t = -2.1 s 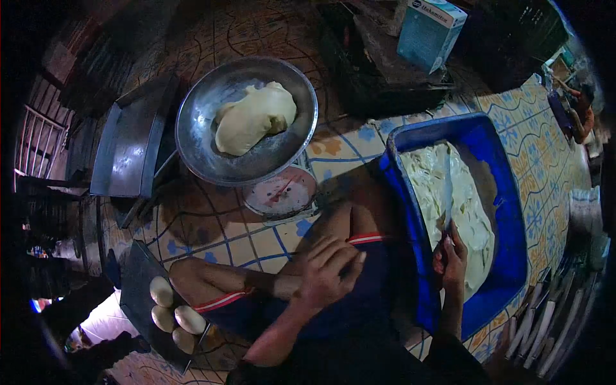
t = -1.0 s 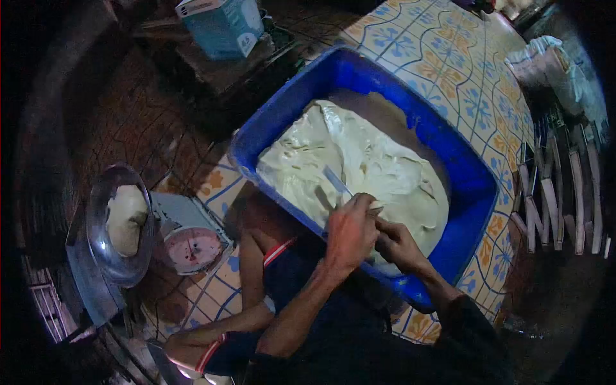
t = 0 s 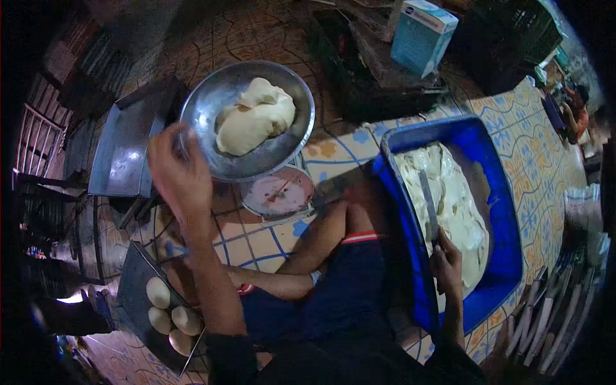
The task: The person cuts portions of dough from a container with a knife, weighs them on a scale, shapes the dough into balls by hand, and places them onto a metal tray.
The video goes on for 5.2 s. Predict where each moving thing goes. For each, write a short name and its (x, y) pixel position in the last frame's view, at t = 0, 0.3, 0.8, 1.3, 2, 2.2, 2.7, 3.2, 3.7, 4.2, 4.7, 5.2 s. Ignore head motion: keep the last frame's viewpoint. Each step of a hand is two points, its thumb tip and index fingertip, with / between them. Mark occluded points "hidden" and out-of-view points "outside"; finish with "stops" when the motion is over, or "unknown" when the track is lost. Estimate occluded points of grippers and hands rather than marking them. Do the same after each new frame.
long kitchen knife: (430, 214) (435, 213) (444, 211) (439, 217) (431, 224) (431, 224) (431, 224) (431, 224) (431, 224) (431, 224) (431, 224) hidden
portion of dough: (254, 117) (254, 117) (254, 117) (258, 113) (260, 224) (292, 252) (305, 256) (316, 256) (314, 252) (314, 263) (309, 288) (271, 241)
left hand: (194, 128)/(187, 127) (218, 215)/(230, 223) (223, 220)/(237, 223) (205, 151)/(197, 139) (195, 272)/(211, 225) (244, 251)/(259, 243) (262, 257)/(271, 249) (269, 256)/(278, 257) (272, 246)/(281, 243) (255, 257)/(272, 249) (226, 304)/(230, 242) (198, 282)/(188, 280)
right hand: (436, 244)/(437, 226) (438, 240)/(439, 225) (441, 240)/(442, 225) (236, 143)/(223, 115) (243, 238)/(231, 191) (304, 247)/(296, 228) (302, 251)/(303, 238) (289, 262)/(295, 240) (293, 253)/(299, 244) (292, 251)/(295, 253) (255, 277)/(247, 257) (208, 271)/(200, 246)

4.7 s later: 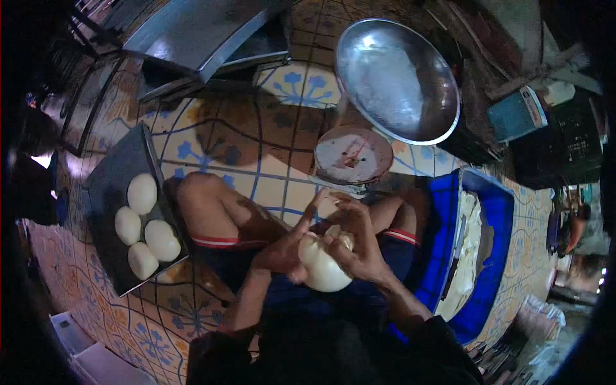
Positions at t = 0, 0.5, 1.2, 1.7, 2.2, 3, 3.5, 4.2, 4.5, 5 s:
long kitchen knife: (456, 255) hidden hidden (470, 233) (464, 239) (490, 229) (449, 258) (437, 204) (456, 208) (466, 216)
portion of dough: (325, 262) (321, 200) (134, 151) stops
portion of dough: hidden hidden hidden hidden hidden (468, 219) (552, 233) (397, 65) (389, 77) (389, 77)
left hand: (299, 256)/(312, 182) (271, 214)/(258, 206) (130, 227)/(125, 201) (374, 215)/(364, 232) (491, 224)/(494, 213) (482, 230)/(483, 215) (567, 249)/(574, 237) (406, 64)/(421, 33) (397, 125)/(390, 92) (398, 228)/(396, 226)
right hand: (327, 234)/(330, 208) (301, 207)/(291, 169) (149, 168)/(148, 148) (468, 248)/(465, 247) (464, 261)/(469, 258) (475, 257)/(486, 242) (464, 264)/(452, 264) (433, 236)/(440, 217) (444, 242)/(452, 226) (453, 242)/(460, 228)

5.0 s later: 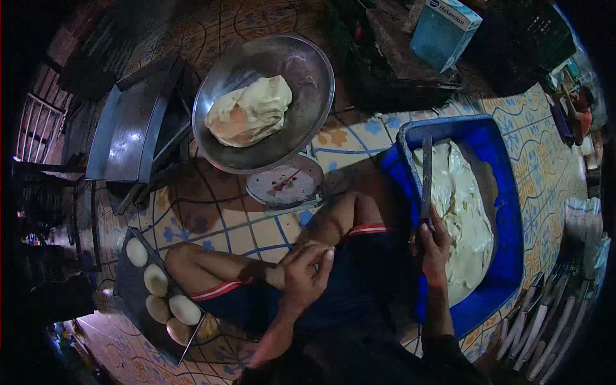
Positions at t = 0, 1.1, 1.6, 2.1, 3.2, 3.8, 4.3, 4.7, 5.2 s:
long kitchen knife: (426, 188) (244, 99) (391, 190) (436, 207) stops
portion of dough: (248, 112) (248, 112) (248, 112) (248, 112) (250, 112) (250, 68) (287, 264) (277, 267) (293, 261)
small scrap of dough: hidden (230, 69) (184, 230) (369, 275) hidden hidden hidden hidden hidden
left hand: (329, 247)/(329, 244) (229, 57)/(233, 61) (149, 255)/(155, 223) (362, 287)/(361, 262) (218, 136)/(209, 127) (230, 137)/(219, 132) (247, 252)/(270, 238) (237, 258)/(254, 246) (264, 256)/(273, 248)
right hand: (423, 223)/(430, 200) (251, 149)/(250, 115) (394, 239)/(398, 202) (392, 254)/(387, 231) (246, 149)/(230, 136) outside (320, 244)/(312, 231) (317, 242)/(301, 233) (311, 252)/(317, 231)

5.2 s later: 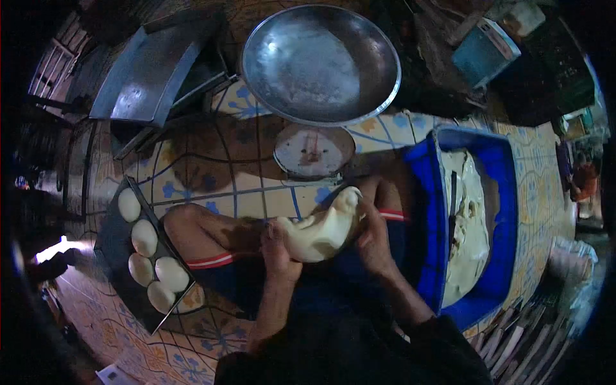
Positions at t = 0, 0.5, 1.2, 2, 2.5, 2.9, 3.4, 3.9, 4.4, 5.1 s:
long kitchen knife: (452, 207) (452, 207) (452, 207) (452, 207) hidden hidden hidden (467, 204) (467, 198) (515, 233)
portion of dough: (321, 231) (326, 223) (316, 240) (326, 256) (256, 187) (124, 191) (123, 236) stops
left hand: (287, 223)/(295, 215) (282, 215)/(296, 218) (272, 217)/(293, 210) (276, 275)/(291, 200) (177, 237)/(162, 232) (127, 311)/(116, 300) (227, 252)/(233, 222) (433, 269)/(427, 276) (487, 189)/(474, 204) (451, 191)/(432, 158)
right hand: (344, 224)/(348, 204) (332, 217)/(332, 204) (314, 223)/(320, 220) (297, 241)/(289, 224) (220, 207)/(216, 182) (90, 250)/(81, 228) (183, 231)/(189, 184) (463, 219)/(467, 210) (464, 224)/(466, 218) (501, 241)/(507, 229)

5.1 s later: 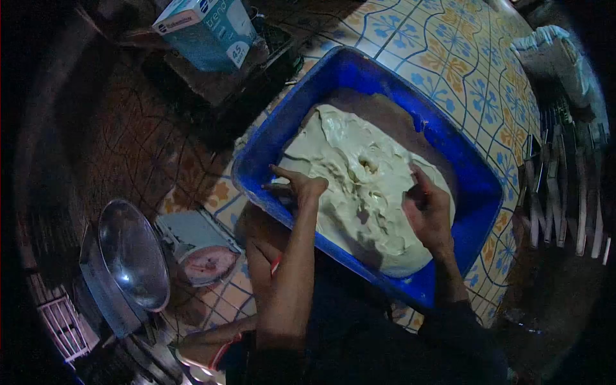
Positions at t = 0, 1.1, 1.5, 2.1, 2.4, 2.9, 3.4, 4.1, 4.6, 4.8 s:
long kitchen knife: (415, 178) (309, 302) (304, 220) (296, 216) (309, 226) (337, 188) (339, 198) (312, 228) (324, 214) (332, 210)
portion of dough: (296, 178) (317, 200) (129, 257) (141, 257) stops
small scrap of dough: hidden hidden hidden hidden hidden hidden hidden (154, 265) (138, 279) (138, 279)
left hand: (323, 174)/(277, 170) (338, 253)/(326, 189) (106, 313)/(77, 288) (144, 321)/(132, 320) (221, 319)/(222, 315) (322, 275)/(317, 260) (344, 228)/(343, 216) (142, 289)/(132, 273) (132, 317)/(127, 315) (169, 336)/(170, 329)
right hand: (407, 196)/(408, 170) (336, 294)/(316, 279) (340, 236)/(331, 215) (332, 226)/(323, 209) (332, 225)/(325, 209) (357, 214)/(357, 190) (364, 218)/(362, 199) (348, 244)/(344, 225) (359, 233)/(352, 215) (362, 231)/(357, 208)

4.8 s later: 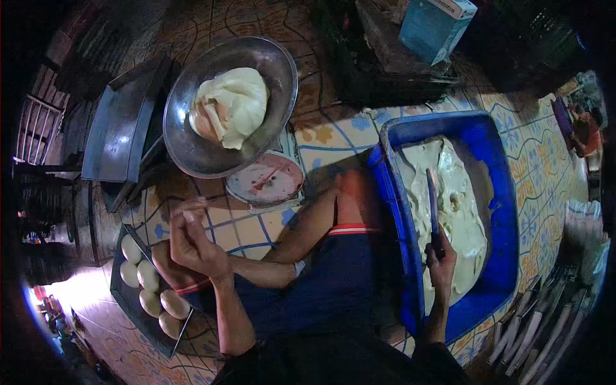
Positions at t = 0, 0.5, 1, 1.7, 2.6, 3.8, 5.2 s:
long kitchen knife: (433, 212) (432, 209) (266, 75) (225, 219) (444, 205) (432, 226) (432, 226)
portion of dough: (229, 106) (229, 106) (229, 106) (229, 106) (229, 106) (198, 41) (263, 259)
left hand: (186, 209)/(194, 202) (199, 214)/(207, 210) (205, 99)/(205, 91) (411, 275)/(414, 239) (179, 224)/(186, 221) (184, 140)/(176, 132) (224, 254)/(248, 241)
right hand: (431, 246)/(438, 226) (430, 243)/(436, 222) (274, 137)/(277, 94) (257, 266)/(245, 234) (446, 233)/(452, 221) unknown

